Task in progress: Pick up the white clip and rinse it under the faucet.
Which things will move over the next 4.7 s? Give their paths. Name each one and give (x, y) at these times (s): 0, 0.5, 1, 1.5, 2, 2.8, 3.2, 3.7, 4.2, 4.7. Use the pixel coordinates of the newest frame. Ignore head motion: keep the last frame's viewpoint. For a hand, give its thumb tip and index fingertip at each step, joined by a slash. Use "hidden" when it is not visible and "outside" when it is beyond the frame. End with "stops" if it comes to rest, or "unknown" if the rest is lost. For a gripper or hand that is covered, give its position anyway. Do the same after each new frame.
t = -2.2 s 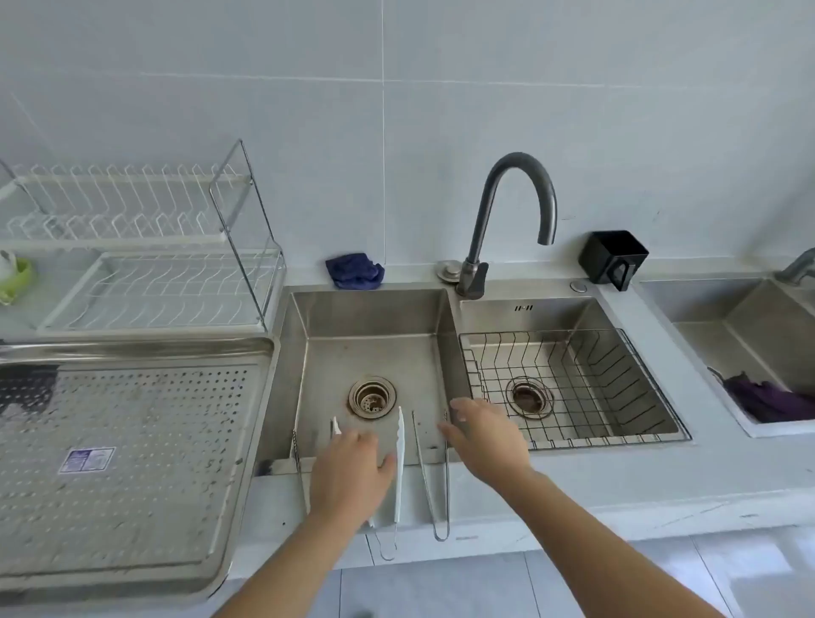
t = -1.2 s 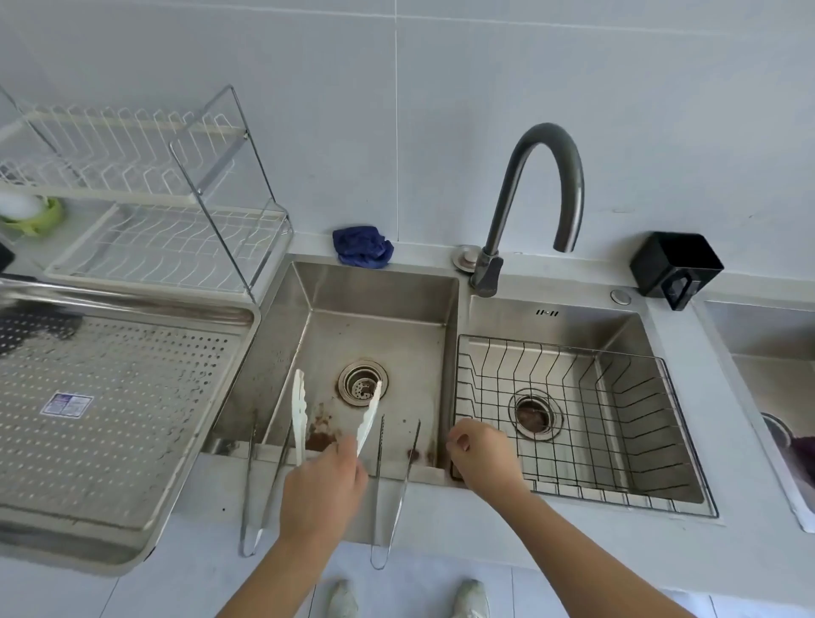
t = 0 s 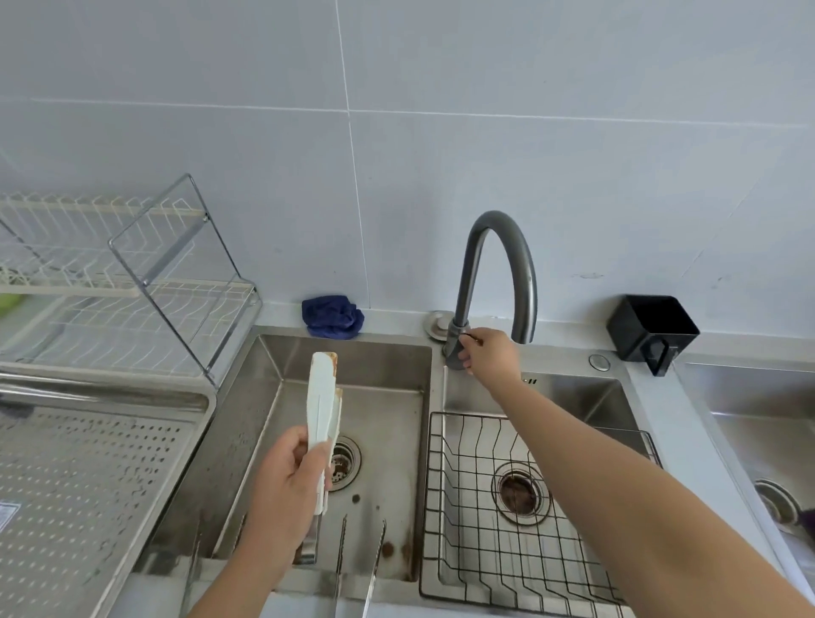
white plastic tongs: (320, 437) (329, 429) (337, 424) (337, 427) (371, 438) (457, 437) (451, 433) (453, 416) (450, 406) (457, 409)
left hand: (324, 447)/(333, 456) (330, 440)/(344, 442) (336, 436)/(348, 440) (336, 440)/(350, 447) (384, 448)/(382, 452) (453, 467)/(465, 450) (449, 468)/(449, 481) (449, 434)/(451, 447) (451, 407)/(466, 414) (442, 419)/(450, 417)
right hand: (468, 338)/(461, 342) (471, 353)/(463, 365) (472, 351)/(464, 366) (472, 355)/(464, 368) (473, 402)/(459, 405) (491, 410)/(483, 407) (487, 398)/(479, 416) (483, 420)/(482, 405) (465, 409)/(468, 411) (488, 403)/(487, 401)

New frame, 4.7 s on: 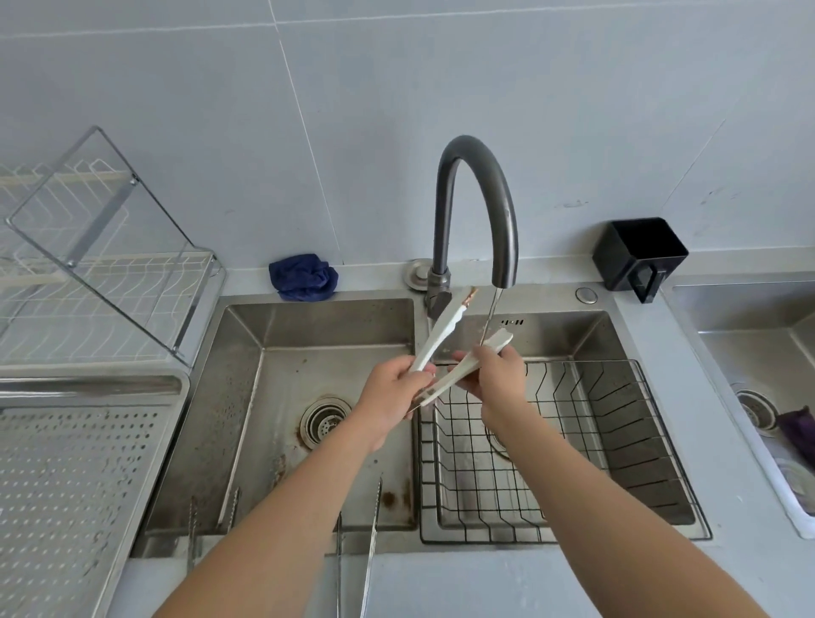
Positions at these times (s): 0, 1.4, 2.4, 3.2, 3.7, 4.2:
white plastic tongs: (443, 362) (429, 374) (421, 381) (425, 382) (444, 384) (425, 378)
left hand: (428, 374)/(436, 371) (431, 404)/(438, 396) (414, 385)/(425, 408) (411, 389)/(424, 407) (430, 386)/(441, 406) (405, 378)/(412, 395)
right hand: (475, 351)/(474, 349) (464, 336)/(451, 337) (455, 321)/(448, 324) (469, 324)/(459, 321) (487, 319)/(479, 335) (474, 322)/(476, 331)

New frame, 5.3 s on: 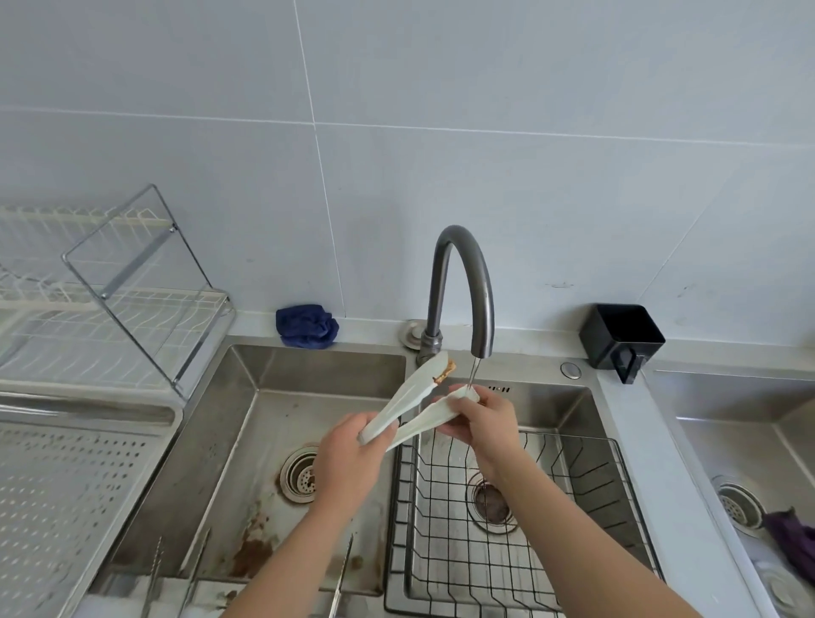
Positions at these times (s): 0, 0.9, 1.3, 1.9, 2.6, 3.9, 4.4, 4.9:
white plastic tongs: (411, 410) (444, 400) (430, 421) (426, 430) (420, 419) (424, 405) (429, 403) (420, 434)
left hand: (391, 420)/(389, 431) (429, 415)/(428, 414) (433, 464)/(425, 427) (426, 482)/(438, 453) (400, 445)/(404, 451) (413, 406)/(414, 424) (413, 418)/(405, 441) (407, 444)/(416, 468)
right hand: (451, 407)/(446, 399) (481, 364)/(481, 379) (434, 408)/(428, 402) (468, 386)/(461, 400) (460, 414)/(448, 417) (426, 422)/(428, 420) (448, 413)/(446, 407) (461, 376)/(450, 389)

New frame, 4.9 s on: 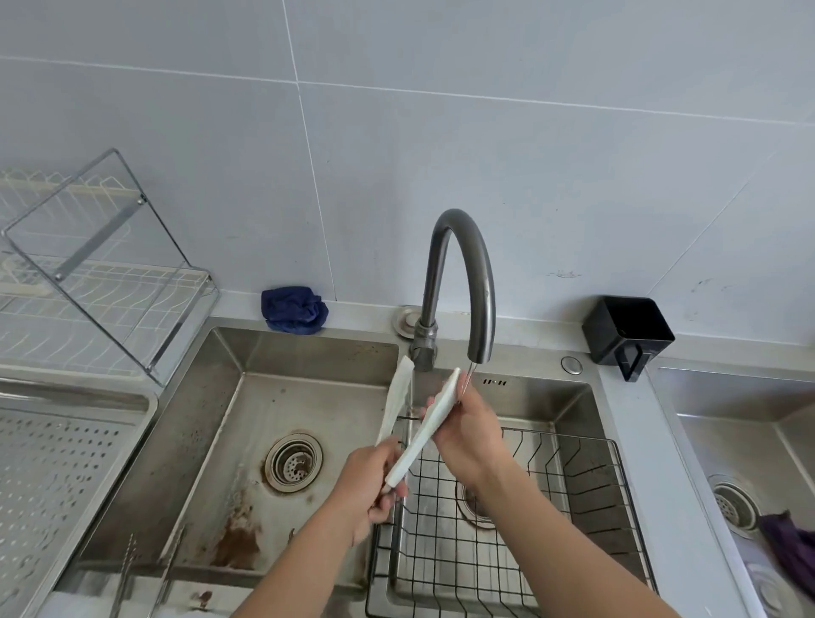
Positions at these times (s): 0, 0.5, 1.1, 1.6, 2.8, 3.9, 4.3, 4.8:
white plastic tongs: (409, 433) (425, 437) (419, 431) (433, 424) (452, 411) (462, 400) (474, 422) (454, 394)
left hand: (395, 443)/(404, 469) (413, 448)/(425, 490) (412, 445)/(422, 467) (441, 428)/(441, 418) (442, 394)/(447, 402) (462, 350)/(470, 364) (482, 383)/(493, 386) (448, 353)/(457, 345)
right hand: (455, 374)/(443, 387) (462, 369)/(439, 393) (448, 363)/(431, 373) (440, 357)/(422, 380) (466, 396)/(467, 397) (452, 405)/(466, 390) (469, 440)/(471, 408) (474, 382)/(445, 391)

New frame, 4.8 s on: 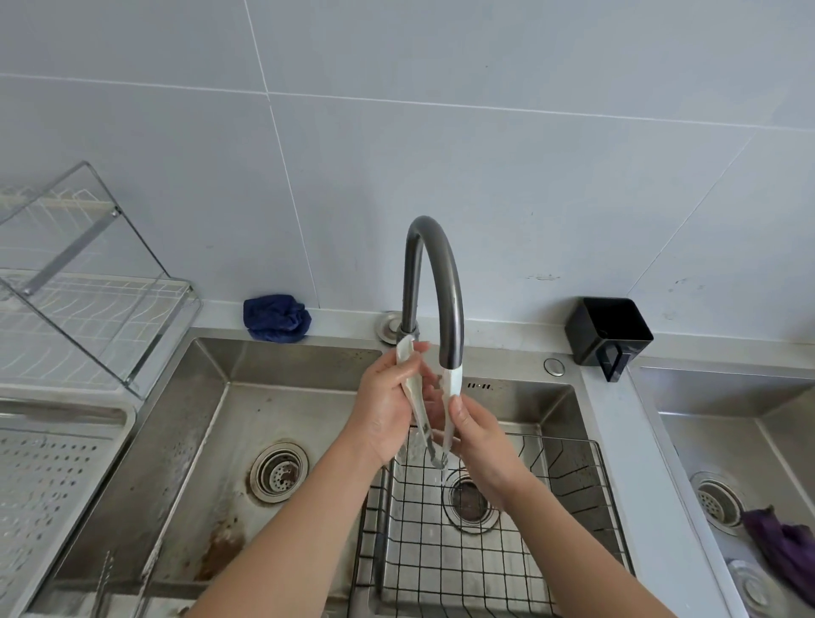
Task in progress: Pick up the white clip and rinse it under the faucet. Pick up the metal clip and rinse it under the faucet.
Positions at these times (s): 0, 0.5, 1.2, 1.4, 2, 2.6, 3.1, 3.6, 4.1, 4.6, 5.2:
white plastic tongs: (430, 400) (411, 397) (428, 405) (442, 408) (447, 403) (416, 375) (419, 380) (447, 431) (501, 520) (526, 552) (533, 581)
left hand: (424, 358)/(433, 351) (427, 366)/(420, 349) (439, 381)/(440, 365) (458, 391)/(457, 372) (432, 355)/(442, 357) (423, 343)/(415, 345) (436, 373)/(426, 385) (412, 383)/(417, 384) (419, 510)/(414, 457) (415, 534)/(406, 491) (412, 543)/(400, 492)
right hand: (449, 387)/(423, 397) (424, 373)/(402, 402) (414, 426)/(419, 417) (424, 437)/(427, 419) (427, 435)/(451, 429) (415, 436)/(417, 417) (425, 451)/(427, 435) (451, 486)/(453, 451) (509, 563)/(524, 509) (521, 568)/(544, 521) (481, 569)/(489, 548)

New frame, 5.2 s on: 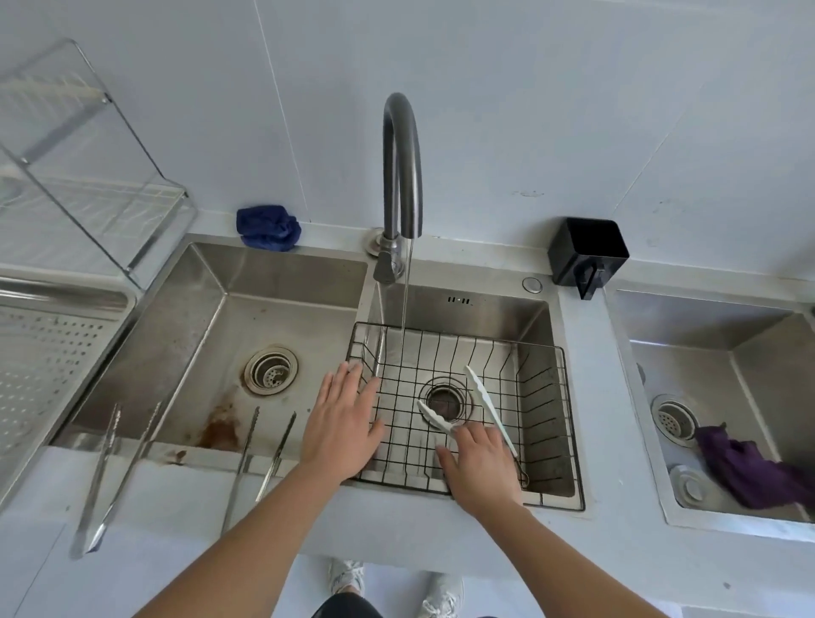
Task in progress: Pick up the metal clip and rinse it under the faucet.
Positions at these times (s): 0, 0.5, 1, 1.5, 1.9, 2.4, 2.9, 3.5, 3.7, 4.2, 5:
white plastic tongs: (471, 423) (474, 437) (483, 442) (477, 424) (409, 334) stops
metal tongs: (253, 474) (264, 450) (268, 445) (330, 420) (351, 390) (381, 337) (381, 336) (367, 354) (364, 357) (368, 349) (385, 330)
left hand: (381, 417)/(373, 377) (295, 466)/(243, 442) (282, 455)/(252, 459) (338, 375)/(344, 402) (360, 342)/(379, 360) (371, 353)/(381, 354) (371, 351)/(367, 362) (368, 339)/(379, 332) (366, 335)/(377, 342) (368, 334)/(381, 349) (376, 313)/(385, 334)
right hand: (441, 442)/(452, 431) (442, 444)/(452, 431) (446, 443)/(456, 432) (442, 424)/(446, 418) (381, 321)/(371, 341) (389, 318)/(384, 335) (409, 293)/(398, 303) (398, 283)/(390, 295) (390, 273)/(380, 299) (381, 283)/(378, 290) (397, 312)/(398, 304)

